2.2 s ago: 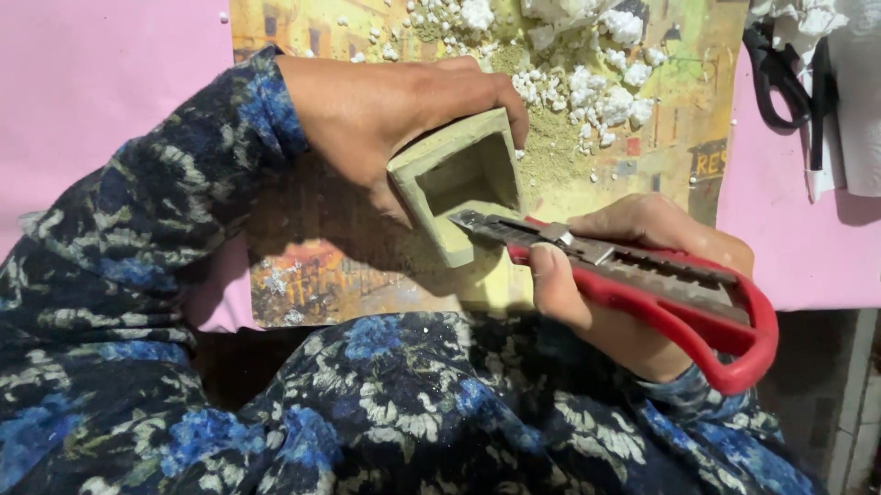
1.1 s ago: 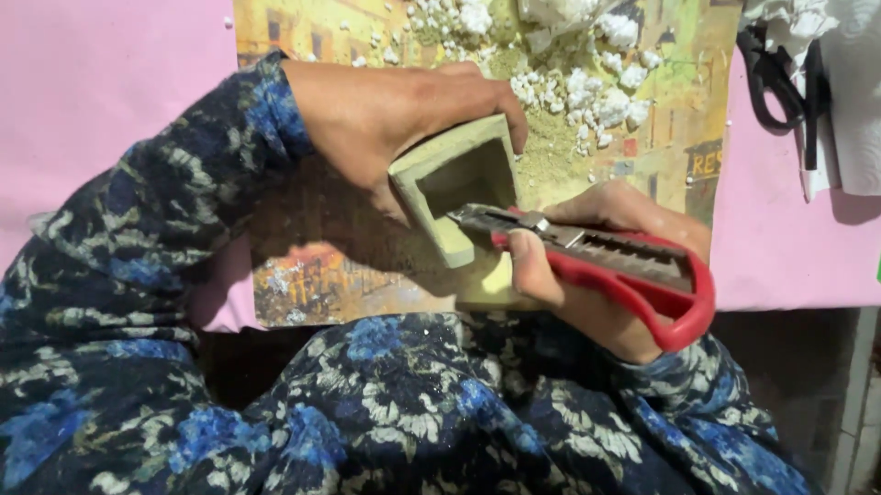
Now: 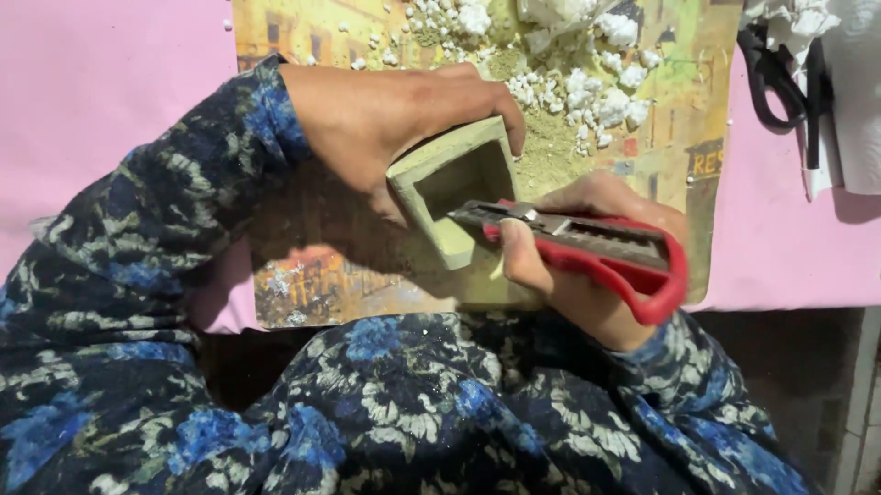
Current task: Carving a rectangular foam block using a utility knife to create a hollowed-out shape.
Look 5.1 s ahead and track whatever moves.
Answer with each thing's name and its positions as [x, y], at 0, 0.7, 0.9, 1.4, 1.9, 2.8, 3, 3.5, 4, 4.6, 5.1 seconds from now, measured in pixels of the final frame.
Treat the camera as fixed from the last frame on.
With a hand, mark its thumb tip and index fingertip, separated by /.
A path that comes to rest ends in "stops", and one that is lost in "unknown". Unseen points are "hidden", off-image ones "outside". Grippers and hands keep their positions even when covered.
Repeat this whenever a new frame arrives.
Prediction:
hollow pale green block: [454, 187] [453, 187] [454, 190] [455, 188] [455, 189] [453, 190] [455, 186] [454, 187] [442, 205] [502, 87] [456, 136]
red utility knife: [581, 247] [597, 252] [597, 241] [645, 303] [587, 247] [643, 293] [659, 297] [600, 261] [755, 347] [771, 342] [747, 213]
left hand: [404, 222]/[513, 150] [405, 227]/[513, 149] [409, 227]/[514, 155] [408, 224]/[514, 148] [408, 225]/[515, 153] [408, 225]/[515, 151] [411, 220]/[514, 145] [408, 225]/[515, 145] [427, 167]/[503, 133] [472, 116]/[510, 66] [480, 209]/[396, 79]
right hand: [514, 231]/[548, 216] [532, 233]/[572, 221] [524, 234]/[563, 222] [535, 264]/[569, 252] [523, 237]/[555, 227] [551, 257]/[589, 244] [564, 258]/[606, 239] [531, 234]/[564, 219] [788, 316]/[728, 355] [764, 339]/[779, 297] [706, 215]/[756, 143]

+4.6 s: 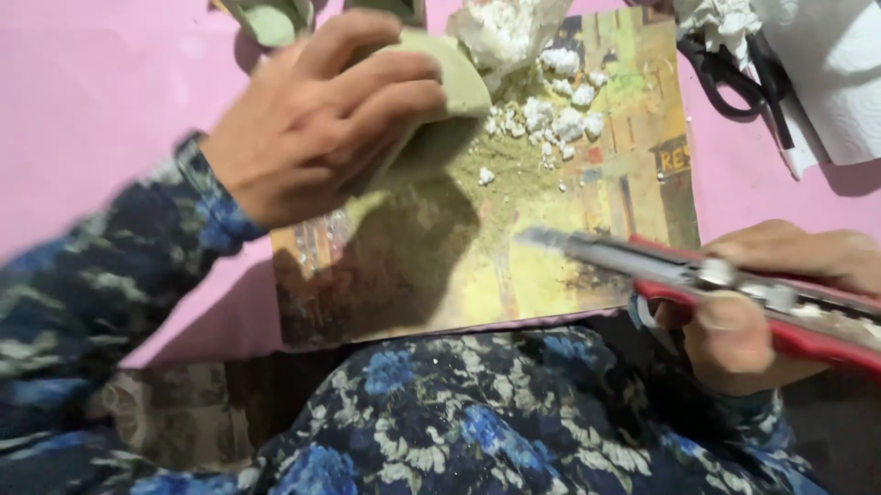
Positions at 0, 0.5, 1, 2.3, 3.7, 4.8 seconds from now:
hollow pale green block: [429, 107] [404, 151] [433, 96] [430, 156] [447, 129] [441, 123]
red utility knife: [723, 296] [649, 174] [708, 98] [542, 123] outside hidden
left hand: [414, 134]/[427, 90] [439, 211]/[345, 114] [408, 141]/[460, 178] [463, 220]/[371, 121] [449, 163]/[371, 49] [465, 192]/[379, 52]
right hand: [711, 292]/[724, 254] [608, 179]/[647, 117] [638, 98]/[701, 30] [527, 172]/[533, 86] [507, 23]/outside outside/[391, 7]

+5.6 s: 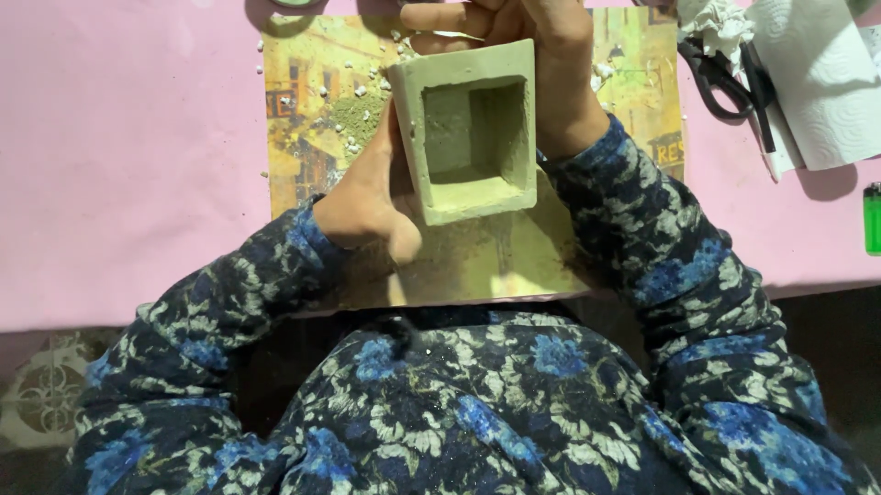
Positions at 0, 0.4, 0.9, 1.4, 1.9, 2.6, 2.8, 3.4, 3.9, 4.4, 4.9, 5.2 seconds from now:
hollow pale green block: [465, 132] [455, 137] [441, 138] [432, 142] [437, 146] [419, 155] [415, 161] [419, 165] [406, 205] [416, 204] [422, 213] [420, 213]
red utility knife: hidden hidden [568, 21] [531, 25] [534, 71] [538, 138] [512, 174] [518, 186] [514, 197] [678, 294] [576, 323] [535, 321]
left hand: [416, 261]/[415, 79] [438, 221]/[414, 69] [393, 168]/[386, 60] [368, 132]/[395, 68] [372, 131]/[411, 79] [365, 176]/[419, 83] [376, 189]/[421, 82] [380, 207]/[421, 85] [366, 250]/[436, 140] [379, 231]/[427, 147] [399, 240]/[436, 162] [395, 241]/[434, 163]
right hand: outside [577, 22]/[439, 29] [482, 42]/outside [497, 23]/[421, 26] [506, 15]/[446, 56] [505, 166]/[517, 118] [466, 233]/[499, 180] [465, 241]/[498, 196] [466, 251]/[487, 202] [632, 305]/[614, 278] [512, 320]/[506, 268] [478, 325]/[468, 266]

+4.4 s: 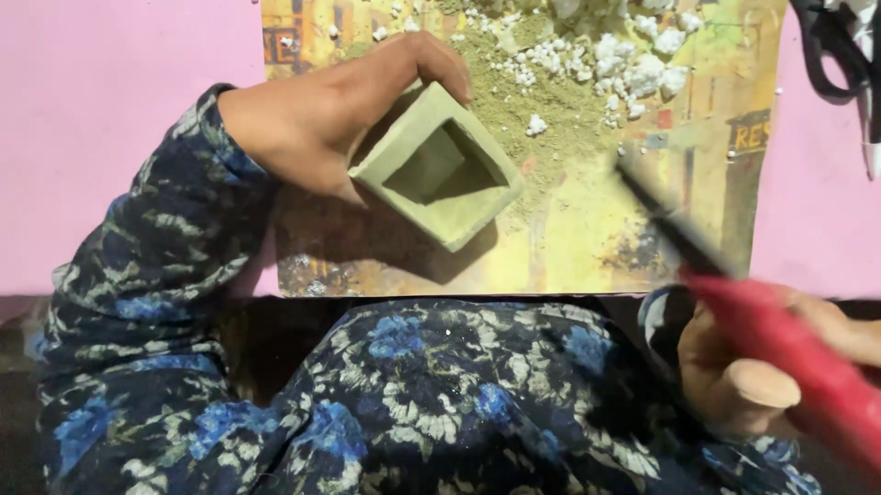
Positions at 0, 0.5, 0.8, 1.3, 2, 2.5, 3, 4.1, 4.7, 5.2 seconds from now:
hollow pale green block: [438, 168] [444, 183] stops
red utility knife: [757, 319] [626, 346] [574, 337] [554, 303] [594, 332] [584, 340] [581, 335] [551, 293] [578, 323] [552, 292]
left hand: [390, 195]/[459, 93] [413, 211]/[469, 117] [408, 212]/[467, 118] [410, 210]/[469, 115] [416, 214]/[469, 117] [416, 210]/[469, 115] [417, 219]/[470, 120] [416, 222]/[468, 119] [411, 216]/[468, 120] [413, 215]/[471, 124]
right hand: [694, 324]/[672, 281] [543, 328]/[543, 262] [501, 328]/[497, 257] [485, 286]/[480, 223] [503, 328]/[511, 249] [499, 340]/[498, 252] [498, 327]/[492, 248] [479, 281]/[480, 222] [496, 296]/[498, 238] [475, 277]/[479, 220]

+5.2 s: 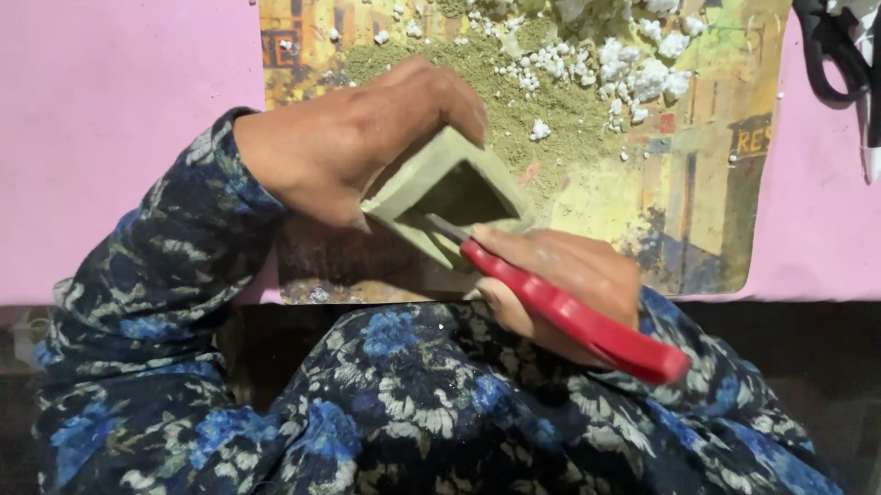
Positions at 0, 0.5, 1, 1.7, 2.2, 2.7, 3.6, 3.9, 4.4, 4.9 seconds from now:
red utility knife: [557, 305] [580, 340] [560, 352] [574, 329] [575, 353] [606, 357] [659, 356] [677, 361] [580, 302] [550, 288]
left hand: [416, 225]/[477, 136] [415, 224]/[475, 141] [414, 233]/[476, 133] [410, 221]/[475, 136] [413, 228]/[477, 141] [416, 227]/[474, 130] [423, 231]/[475, 124] [411, 243]/[472, 113] [411, 239]/[476, 128] [412, 240]/[477, 121]
right hand: [480, 289]/[485, 233] [491, 309]/[500, 249] [483, 321]/[482, 258] [491, 298]/[488, 242] [492, 320]/[489, 254] [508, 307]/[516, 252] [562, 315]/[562, 267] [577, 300]/[604, 254] [507, 259]/[527, 205] [483, 238]/[498, 187]

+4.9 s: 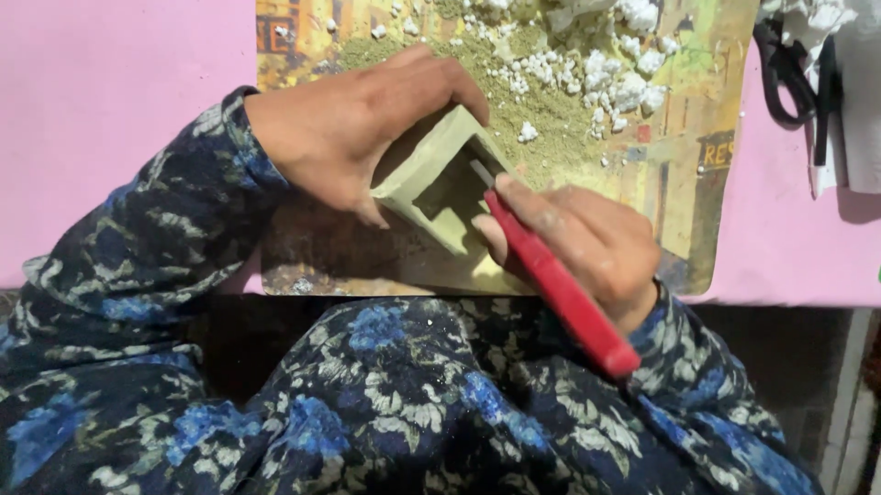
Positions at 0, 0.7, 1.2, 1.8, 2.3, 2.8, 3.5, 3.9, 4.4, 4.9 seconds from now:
hollow pale green block: [443, 182] [446, 184] [447, 186] [448, 183] [448, 184] [453, 191] [450, 193] [449, 190] [451, 204] [422, 184]
red utility knife: [551, 272] [578, 300] [552, 282] [601, 304] [585, 294] [603, 361] [590, 316] [607, 291] [716, 286] [684, 261]
left hand: [412, 229]/[481, 116] [413, 224]/[481, 117] [417, 234]/[485, 121] [405, 223]/[476, 114] [415, 227]/[482, 120] [422, 230]/[486, 134] [419, 221]/[484, 140] [419, 225]/[483, 134] [431, 244]/[472, 139] [444, 262]/[375, 139]
right hand: [487, 225]/[505, 176] [493, 243]/[515, 191] [487, 243]/[506, 189] [521, 228]/[548, 198] [499, 233]/[521, 193] [515, 312]/[531, 260] [486, 272]/[503, 229] [495, 249]/[505, 216] [623, 261]/[620, 206] [638, 279]/[670, 213]

